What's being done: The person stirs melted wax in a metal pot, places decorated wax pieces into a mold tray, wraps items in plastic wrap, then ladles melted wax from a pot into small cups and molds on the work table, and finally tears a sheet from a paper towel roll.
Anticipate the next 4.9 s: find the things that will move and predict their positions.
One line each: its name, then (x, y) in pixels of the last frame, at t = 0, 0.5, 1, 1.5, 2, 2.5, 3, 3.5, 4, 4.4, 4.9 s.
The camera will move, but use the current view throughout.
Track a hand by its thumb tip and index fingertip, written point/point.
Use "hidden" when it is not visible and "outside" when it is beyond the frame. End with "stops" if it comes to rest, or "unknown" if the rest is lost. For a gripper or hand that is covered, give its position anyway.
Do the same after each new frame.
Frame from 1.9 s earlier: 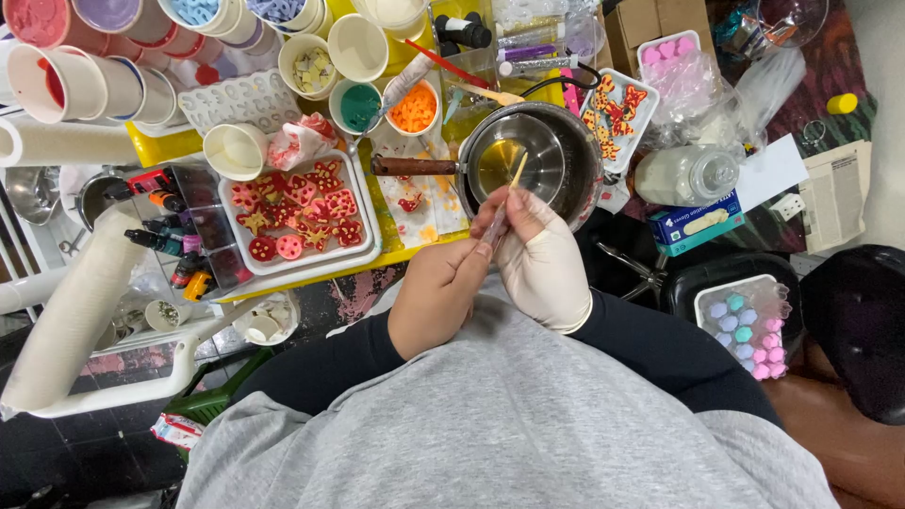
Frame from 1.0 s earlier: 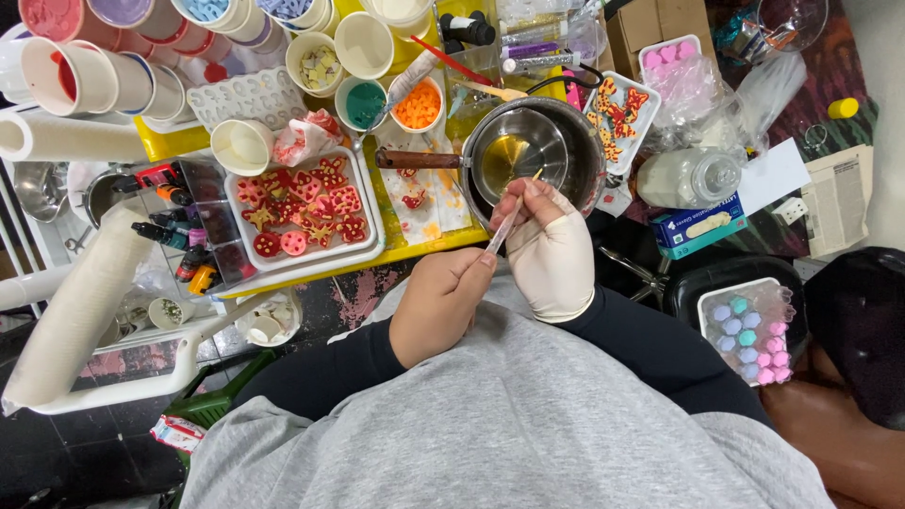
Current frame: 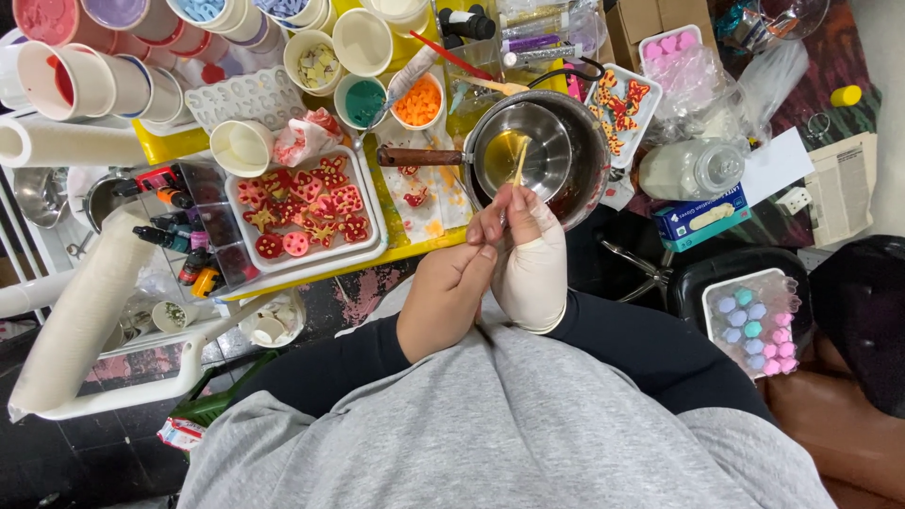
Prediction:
wax-coated plastic pipette: (509, 205) (514, 213) (510, 224) (496, 217) (478, 228) (484, 212) (497, 199) (480, 209) (488, 197) (489, 188) (490, 186)
left hand: (489, 252)/(485, 289) (496, 253)/(489, 289) (494, 259)/(488, 294) (475, 252)/(468, 292) (460, 257)/(449, 298) (464, 239)/(462, 281) (490, 219)/(530, 250) (504, 227)/(526, 205) (508, 224)/(522, 221) (500, 213)/(518, 210) (498, 211)/(516, 207)
right hand: (520, 195)/(502, 205) (530, 185)/(516, 193) (530, 182)/(519, 190) (517, 190)/(498, 175) (521, 188)/(515, 163) (523, 227)/(523, 202) (507, 274)/(498, 280) (538, 261)/(544, 244) (538, 256)/(524, 216) (525, 243)/(502, 257) (518, 245)/(506, 263)

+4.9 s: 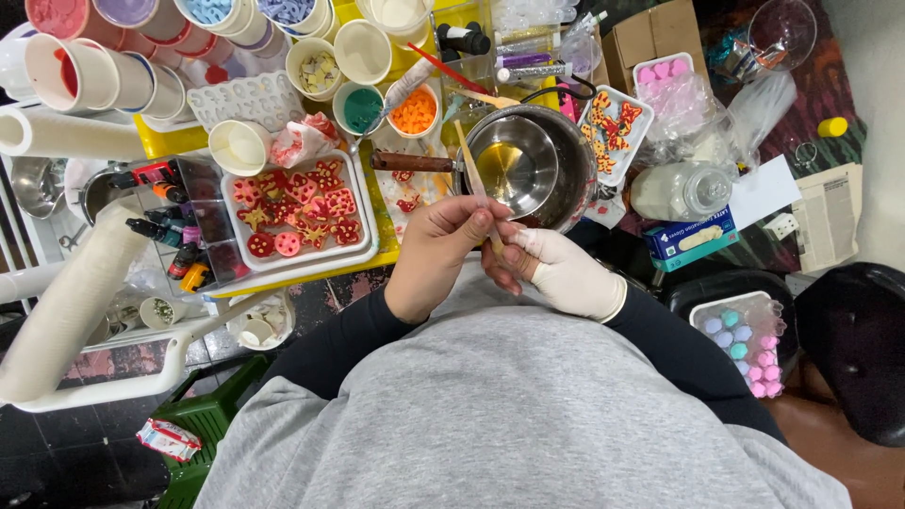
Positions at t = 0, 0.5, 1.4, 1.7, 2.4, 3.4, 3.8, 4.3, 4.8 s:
wax-coated plastic pipette: (478, 189) (469, 192) (462, 204) (476, 203) (477, 212) (474, 204) (496, 212) (577, 212) (599, 201)
left hand: (484, 213)/(503, 211) (482, 214)/(495, 217) (496, 220)/(496, 205) (469, 203)/(479, 182) (477, 210)/(489, 188) (488, 216)/(488, 194) (521, 227)/(524, 218) (552, 239)/(557, 198) (462, 218)/(475, 205)
right hand: (503, 246)/(491, 265) (512, 257)/(482, 258) (516, 230)/(515, 215) (541, 215)/(536, 205) (521, 243)/(505, 269) (516, 254)/(524, 214) (535, 244)/(536, 226) (605, 245)/(615, 236) (617, 220)/(639, 216)

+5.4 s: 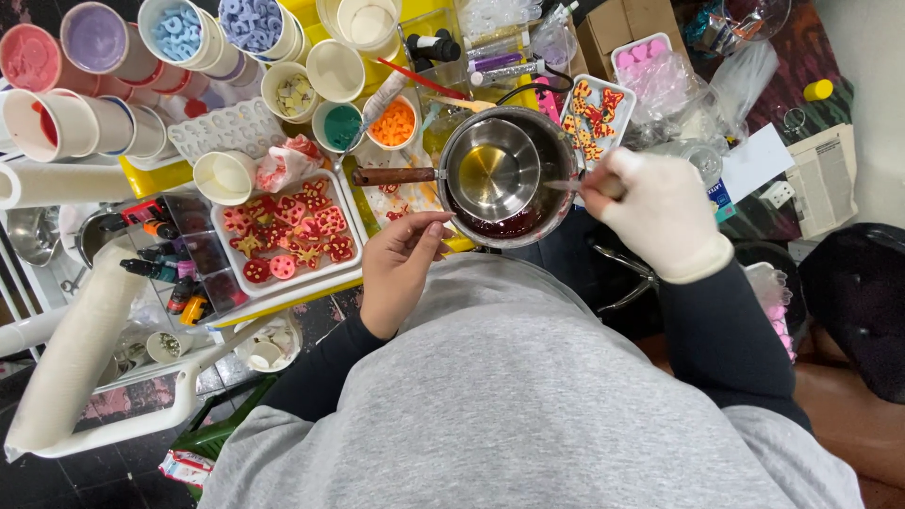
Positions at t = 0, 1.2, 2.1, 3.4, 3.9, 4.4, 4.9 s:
wax-coated plastic pipette: (573, 185) (555, 152) (590, 153) (600, 178) (609, 190) stops
left hand: (437, 228)/(448, 214) (443, 228)/(454, 214) (441, 229)/(451, 215) (449, 234)/(459, 221) (453, 234)/(464, 220) (457, 234)/(467, 223) (458, 237)/(470, 223)
right hand: (585, 196)/(597, 186) (549, 134)/(542, 110) (615, 149)/(611, 115) (618, 162)/(642, 172) (626, 185)/(657, 182) (641, 210)/(664, 193) (626, 183)/(639, 195)

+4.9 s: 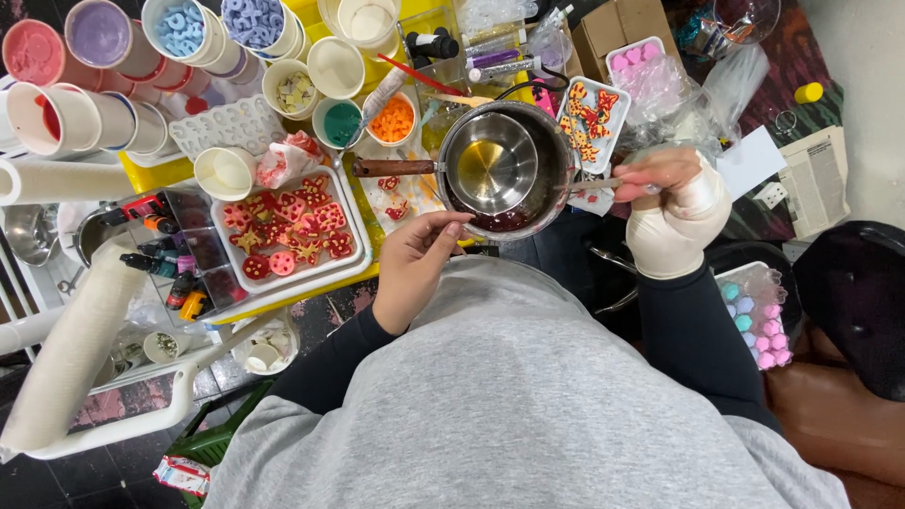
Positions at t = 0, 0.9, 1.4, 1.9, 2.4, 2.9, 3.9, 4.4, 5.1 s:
wax-coated plastic pipette: (604, 184) (648, 168) (499, 207) hidden hidden hidden hidden hidden hidden
red and yellow wax piece: (396, 209) (396, 209) (396, 209) (396, 209) (396, 209) (396, 209) (396, 209) (319, 235) (188, 272)
left hand: (456, 228)/(468, 215) (482, 235)/(492, 225) (464, 201)/(469, 192) (482, 68)/(471, 64) (443, 76)/(403, 45) (362, 242)/(350, 228) (248, 303)/(244, 292) (246, 305)/(241, 292) (246, 309)/(250, 296)
right hand: (619, 170)/(633, 182) (748, 176)/(745, 180) (546, 238)/(567, 206) (652, 189)/(666, 173) (667, 193)/(675, 177) (573, 202)/(574, 199) (347, 252)/(333, 218) (362, 236)/(343, 217) (271, 262)/(248, 248)

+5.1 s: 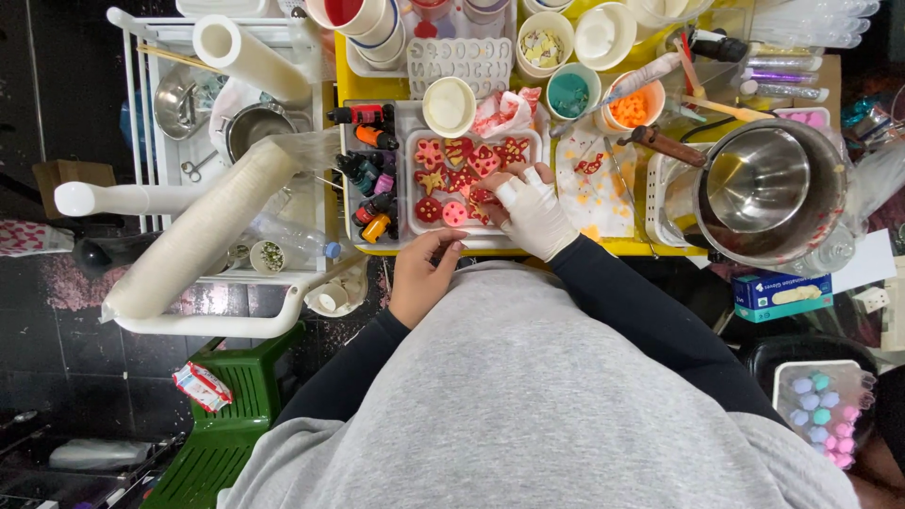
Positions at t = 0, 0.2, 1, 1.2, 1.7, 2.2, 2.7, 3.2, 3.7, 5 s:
white tray of red wax pieces: (471, 182) (471, 182) (471, 182) (471, 182) (471, 182) (471, 182) (474, 178) (473, 183) (487, 186) (505, 193)
red wax piece with yellow dots: (588, 165) (588, 165) (584, 166) (525, 177) (518, 185) (518, 185) (518, 185) (518, 185) (518, 185) hidden
left hand: (456, 245)/(461, 233) (456, 245)/(460, 234) (461, 246)/(465, 235) (459, 244)/(463, 234) (454, 243)/(457, 232) (464, 254)/(443, 211) (454, 240)/(426, 211) (438, 238)/(425, 210) (439, 238)/(410, 208) (413, 232)/(421, 203)
right hand: (488, 208)/(482, 186) (504, 208)/(510, 177) (578, 173)/(578, 150) (516, 186)/(522, 149) (532, 188)/(542, 161) (533, 208)/(542, 173) (539, 156)/(540, 120) (533, 162)/(543, 135) (551, 168)/(563, 153) (640, 194)/(635, 167)

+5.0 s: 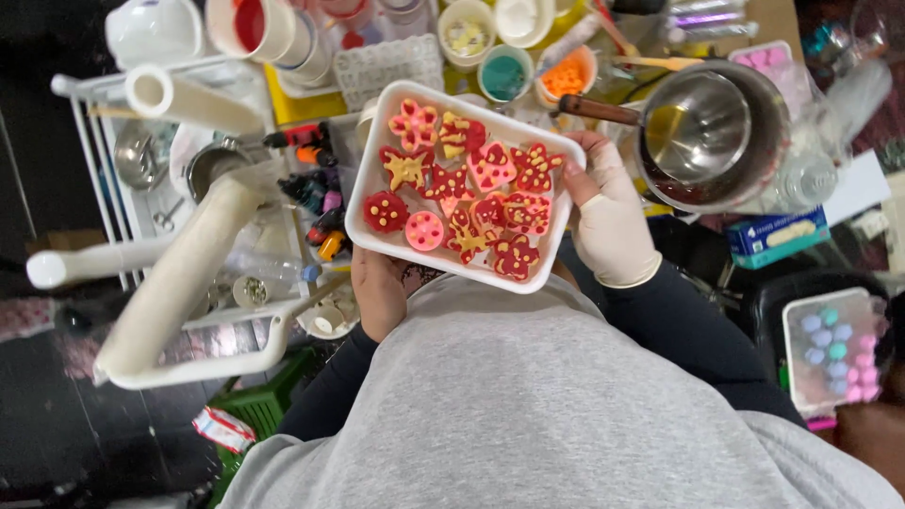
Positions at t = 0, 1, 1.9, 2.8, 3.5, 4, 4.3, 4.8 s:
white tray of red wax pieces: (464, 187) (665, 113) (841, 113) (800, 130) (704, 120) (709, 109) stops
crumpled red-stained tissue: hidden (458, 119) (459, 100) stops
left hand: (370, 241)/(376, 211) (462, 160)/(455, 145) (515, 204)/(516, 193) (726, 242)/(742, 234) (750, 212)/(767, 205) (743, 216)/(761, 210) (733, 221)/(747, 215) (725, 218)/(735, 211)
right hand: (569, 161)/(561, 136) (782, 149)/(791, 116) outside (817, 182)/(841, 172) (720, 156)/(738, 143) (717, 151)/(736, 144) (756, 155)/(765, 141) (747, 129)/(750, 113)

